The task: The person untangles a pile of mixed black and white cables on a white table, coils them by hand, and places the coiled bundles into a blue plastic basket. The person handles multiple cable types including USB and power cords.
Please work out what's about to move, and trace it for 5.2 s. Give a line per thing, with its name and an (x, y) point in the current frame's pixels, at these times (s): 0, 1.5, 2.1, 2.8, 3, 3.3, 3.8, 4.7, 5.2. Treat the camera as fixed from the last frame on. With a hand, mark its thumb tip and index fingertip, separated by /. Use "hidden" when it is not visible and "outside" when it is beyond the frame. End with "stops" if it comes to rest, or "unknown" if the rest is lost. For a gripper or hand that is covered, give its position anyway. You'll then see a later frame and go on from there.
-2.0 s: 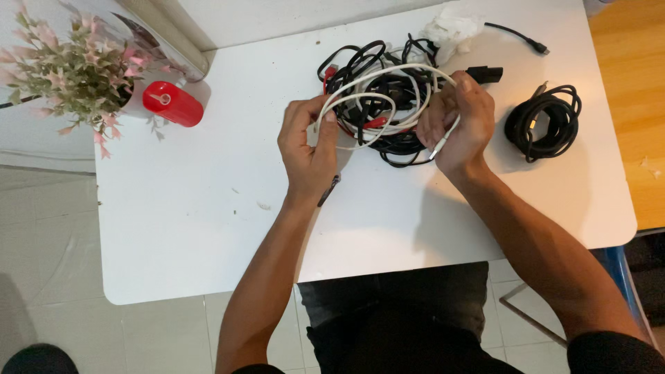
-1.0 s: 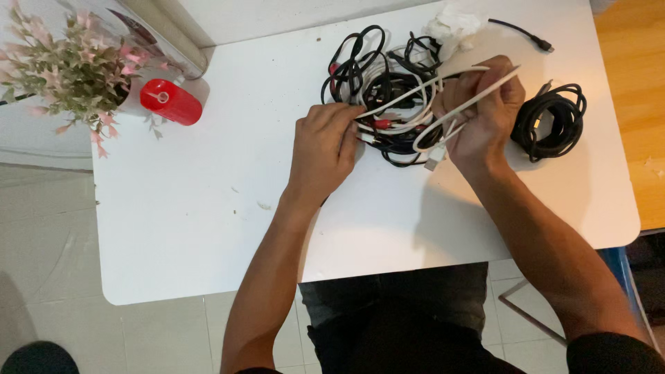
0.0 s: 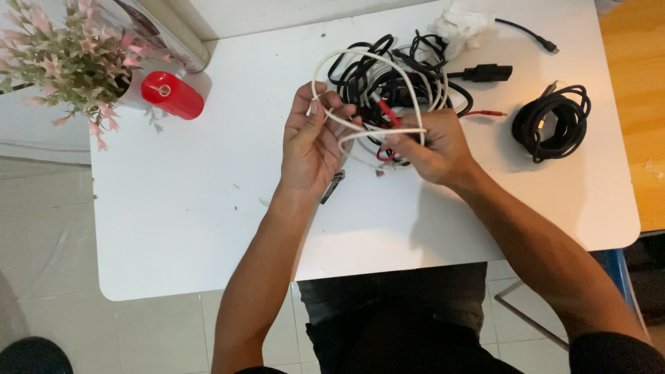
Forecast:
white USB cable: (369, 104) (356, 110) (361, 132) (365, 135) (368, 140) (370, 133) (378, 145) (385, 142) (408, 120)
left hand: (317, 104)/(324, 88) (362, 134)/(363, 129) (320, 106)/(322, 80) (360, 124)/(374, 123) (345, 131)/(362, 127) (348, 139)/(356, 124) (364, 127)/(377, 145) (363, 120)/(362, 150) (367, 125)/(364, 156)
right hand: (389, 138)/(384, 141) (396, 131)/(403, 106) (402, 128)/(402, 125) (376, 156)/(382, 135) (385, 135)/(398, 137) (386, 128)/(400, 105) (394, 121)/(394, 116) (397, 128)/(398, 127) (467, 76)/(455, 98)

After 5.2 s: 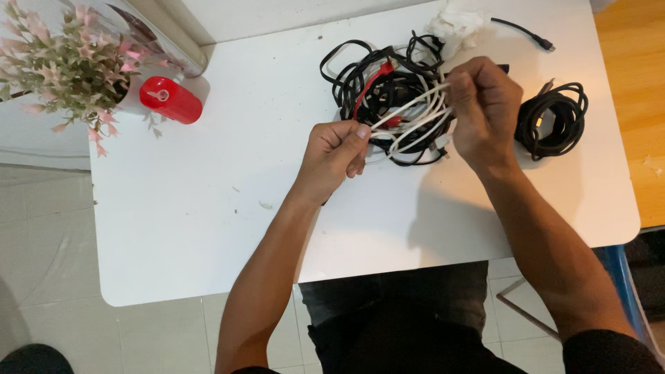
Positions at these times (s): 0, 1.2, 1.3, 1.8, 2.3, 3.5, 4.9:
white USB cable: (405, 119) (322, 116) (321, 118) (336, 131) (386, 152) (363, 143) (387, 146)
left hand: (364, 125)/(362, 156) (270, 100)/(289, 105) (264, 100)/(284, 104) (305, 116)/(326, 121) (363, 135)/(381, 153) (331, 111)/(346, 146) (355, 115)/(372, 146)
right hand: (462, 75)/(451, 97) (372, 161)/(367, 123) (384, 143)/(373, 117) (365, 167)/(356, 155) (400, 152)/(421, 139) (383, 129)/(373, 145) (400, 152)/(410, 154)

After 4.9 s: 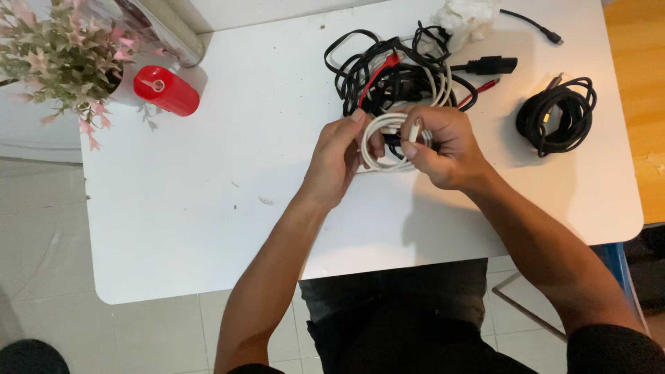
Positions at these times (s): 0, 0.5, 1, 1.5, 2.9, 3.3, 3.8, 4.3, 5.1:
white USB cable: (391, 142) (358, 114) (376, 123) (379, 120) (370, 125) (371, 125) (367, 121) (380, 122) (344, 119)
left hand: (358, 109)/(374, 142) (316, 102)/(333, 130) (340, 115)/(360, 137) (346, 117)/(360, 137) (339, 110)/(351, 137) (341, 109)/(355, 134) (337, 107)/(352, 135) (354, 114)/(360, 138) (309, 92)/(317, 129)
right hand: (404, 148)/(414, 150) (396, 128)/(399, 118) (391, 125)/(386, 124) (379, 143)/(386, 107) (389, 129)/(383, 124) (390, 128)/(384, 119) (389, 131)/(388, 113) (388, 147)/(390, 110) (404, 119)/(406, 112)

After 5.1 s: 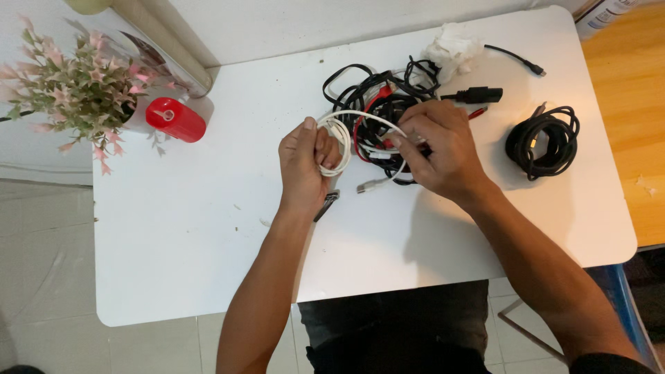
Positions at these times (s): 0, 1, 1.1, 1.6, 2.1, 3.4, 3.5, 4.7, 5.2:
white USB cable: (341, 141) (328, 123) (328, 120) (368, 122) (374, 147) (359, 148) (354, 148) (373, 144) (371, 143)
left hand: (309, 117)/(316, 150) (293, 119)/(315, 132) (296, 122)/(320, 131) (346, 138)/(370, 136) (346, 142)/(362, 125) (330, 129)/(339, 155) (322, 128)/(334, 155) (333, 137)/(359, 140) (332, 134)/(352, 155)
right hand: (397, 141)/(398, 135) (376, 162)/(377, 167) (386, 147)/(377, 148) (391, 138)/(382, 133) (401, 140)/(393, 140) (409, 125)/(415, 132) (403, 131)/(410, 135) (388, 161)/(401, 154) (388, 153)/(400, 141)

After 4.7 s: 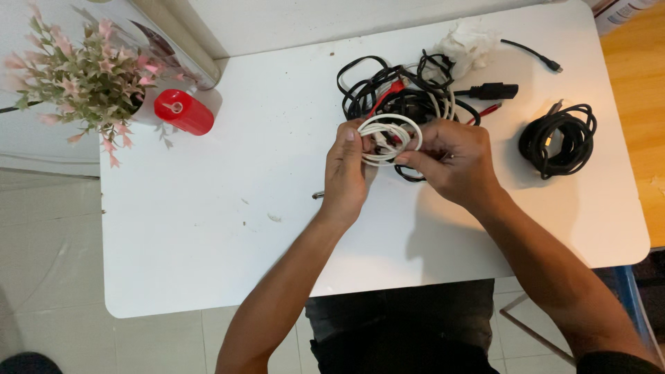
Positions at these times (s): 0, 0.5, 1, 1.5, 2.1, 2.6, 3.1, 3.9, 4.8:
white USB cable: (388, 139) (385, 138) (367, 127) (343, 127) (385, 135) (384, 152) (388, 143) (364, 144) (383, 149)
left hand: (347, 131)/(373, 135) (346, 128)/(365, 150) (330, 122)/(353, 137) (309, 121)/(327, 128) (349, 130)/(372, 146) (366, 132)/(378, 140) (364, 131)/(377, 146) (341, 130)/(361, 144) (367, 142)/(379, 130)
right hand: (402, 157)/(416, 150) (403, 149)/(415, 136) (389, 161)/(383, 134) (389, 201)/(381, 181) (404, 141)/(401, 145) (406, 149)/(398, 145) (410, 143)/(421, 118) (379, 184)/(376, 178) (410, 152)/(409, 158)

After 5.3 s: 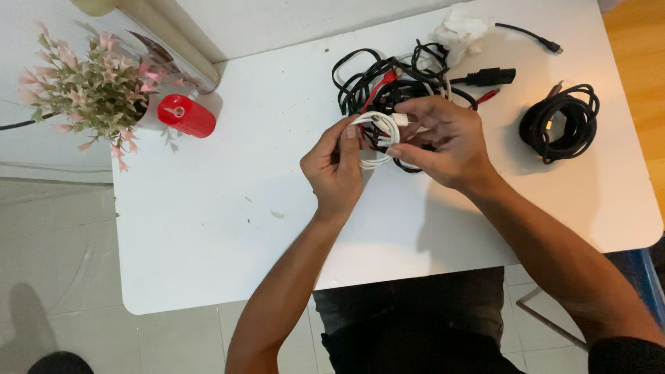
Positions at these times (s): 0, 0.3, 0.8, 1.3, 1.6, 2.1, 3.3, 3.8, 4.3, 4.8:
white USB cable: (376, 139) (383, 137) (375, 148) (373, 153) (375, 153) (377, 155) (372, 146) stops
left hand: (352, 128)/(359, 117) (362, 136)/(367, 131) (374, 136)/(380, 127) (376, 143)/(383, 134) (377, 142)/(383, 134) (377, 141)/(384, 140) (378, 137)/(373, 139) (377, 133)/(377, 128) (369, 134)/(373, 125) (369, 133)/(365, 124)
right hand: (395, 148)/(399, 109) (403, 133)/(409, 108) (395, 140)/(395, 120) (394, 144)/(397, 116) (390, 146)/(394, 116) (399, 145)/(396, 133) (391, 142)/(391, 130) (392, 135)/(390, 127) (394, 137)/(389, 131) (393, 144)/(395, 125)

